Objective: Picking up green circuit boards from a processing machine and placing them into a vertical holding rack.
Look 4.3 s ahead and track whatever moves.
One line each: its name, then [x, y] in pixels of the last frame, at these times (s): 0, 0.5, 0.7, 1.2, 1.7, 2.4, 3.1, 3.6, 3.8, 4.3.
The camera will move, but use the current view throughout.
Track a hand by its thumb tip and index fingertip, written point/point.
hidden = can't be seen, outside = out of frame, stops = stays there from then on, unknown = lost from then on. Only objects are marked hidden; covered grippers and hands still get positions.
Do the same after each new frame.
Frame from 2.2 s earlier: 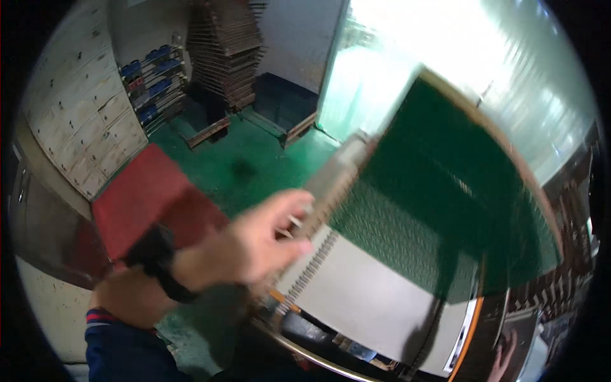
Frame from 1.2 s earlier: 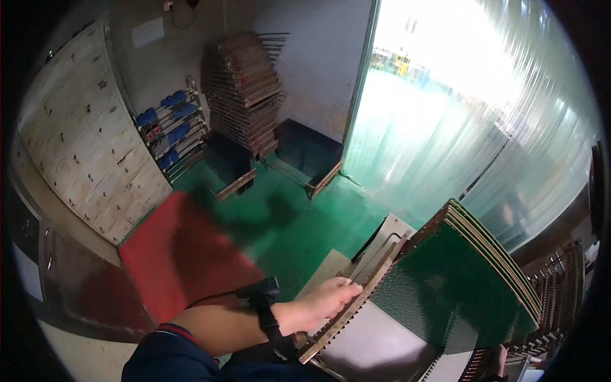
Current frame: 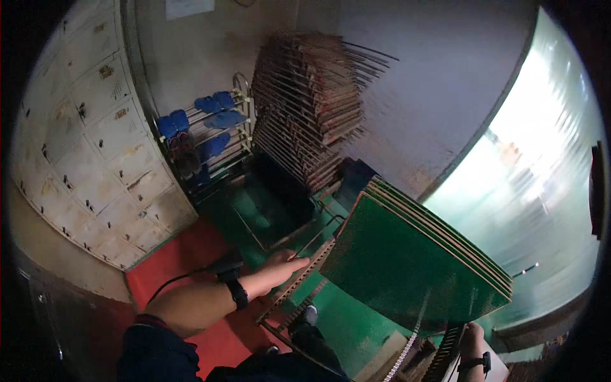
metal rack loaded with green circuit boards: [382, 286] [305, 174] [280, 150] [277, 142] [285, 148] [285, 148] [285, 148] [285, 148] [285, 148] hidden
left hand: [310, 258]/[304, 264] [237, 162]/[240, 168] [235, 141]/[236, 147] [244, 140]/[242, 142] [236, 171]/[236, 166] [257, 212]/[256, 210] [262, 208]/[261, 207] [250, 210]/[251, 207] [256, 203]/[255, 201] [303, 215]/[305, 212]
right hand: [471, 327]/[468, 329] [388, 228]/[385, 228] [353, 211]/[350, 212] [324, 216]/[326, 218] [346, 344]/[348, 348] [395, 276]/[399, 275] [427, 232]/[429, 231] [428, 245]/[431, 244] [424, 269]/[427, 270] [388, 332]/[391, 333]

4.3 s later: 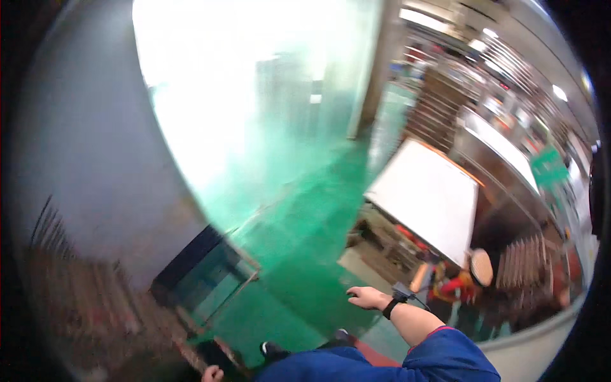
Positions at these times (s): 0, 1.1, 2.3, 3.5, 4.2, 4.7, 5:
empty slotted metal rack: hidden [565, 262] [578, 245] [473, 179] [468, 190] stops
left hand: [222, 370]/[217, 365] [465, 261]/[464, 260] [501, 247]/[497, 247] [463, 194]/[450, 198] [469, 287]/[464, 294] [494, 275]/[491, 281] [475, 260]/[471, 261]
right hand: [351, 302]/[351, 294] [529, 303]/[531, 305] [585, 226]/[585, 231] [498, 193]/[495, 198] [488, 230]/[489, 234] [501, 235]/[502, 238] [496, 245]/[496, 244]

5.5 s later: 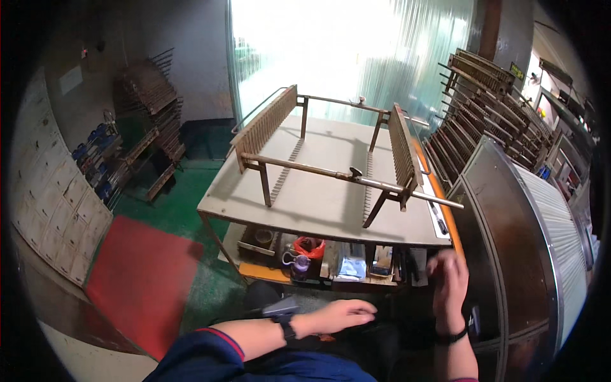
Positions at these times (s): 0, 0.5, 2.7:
left hand: [368, 319]/[376, 311] [425, 375]/[441, 339] [324, 165]/[327, 157]
right hand: [447, 260]/[440, 259] [442, 191]/[436, 194] [553, 224]/[550, 218]

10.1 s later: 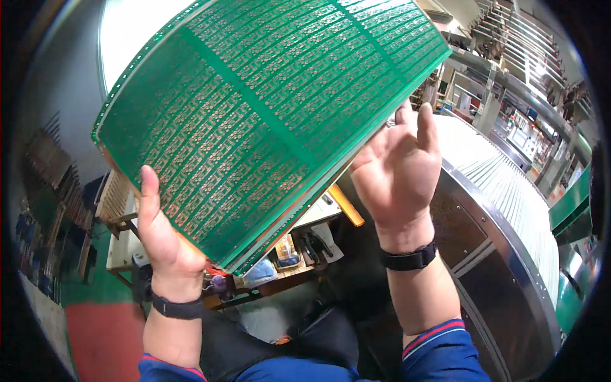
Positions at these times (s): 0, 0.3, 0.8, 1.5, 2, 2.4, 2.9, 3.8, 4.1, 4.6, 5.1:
stack of green circuit boards: [263, 119] [252, 124] [254, 137] [259, 148] [267, 149] [261, 152] [261, 163] [259, 173] [247, 138] [255, 113] [331, 145]
left hand: [144, 166]/[181, 142] [131, 179]/[163, 152] [126, 189]/[153, 162] [125, 190]/[160, 161] [138, 193]/[160, 175] [132, 198]/[147, 181] [123, 203]/[136, 185] [100, 191]/[109, 176] [76, 160]/[87, 142] [93, 170]/[99, 156] [177, 139]/[192, 136]
right hand: [426, 105]/[390, 78] [445, 136]/[400, 103] [445, 148]/[397, 109] [443, 145]/[397, 112] [380, 154]/[361, 145] [384, 150]/[366, 136] [434, 130]/[415, 117] [434, 130]/[416, 119] [429, 120]/[416, 106] [408, 128]/[395, 121] [457, 136]/[452, 139]

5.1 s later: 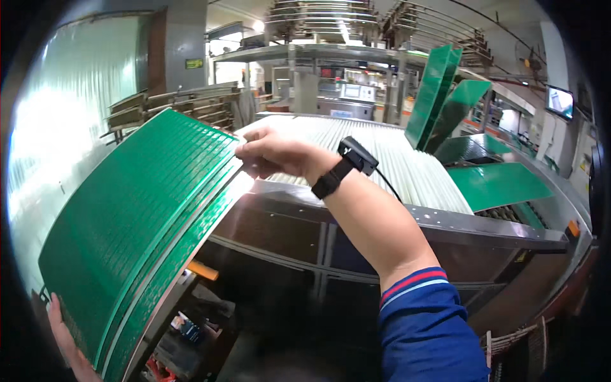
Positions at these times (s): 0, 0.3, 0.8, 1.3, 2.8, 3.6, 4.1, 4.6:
stack of green circuit boards: [138, 234] [195, 203] [226, 186] [212, 196] stops
left hand: [51, 291]/[58, 282] [112, 234]/[126, 228] [152, 204]/[167, 202] [212, 299]/[182, 264] [273, 296]/[261, 292] [287, 299]/[268, 260] [292, 301]/[297, 272] [287, 315]/[283, 296]
right hand: [238, 151]/[238, 155] [322, 102]/[322, 99] [345, 72]/[331, 71] [368, 83]/[324, 73] [343, 161]/[282, 134] [345, 180]/[290, 158] [357, 188]/[303, 161] [366, 192]/[314, 164]

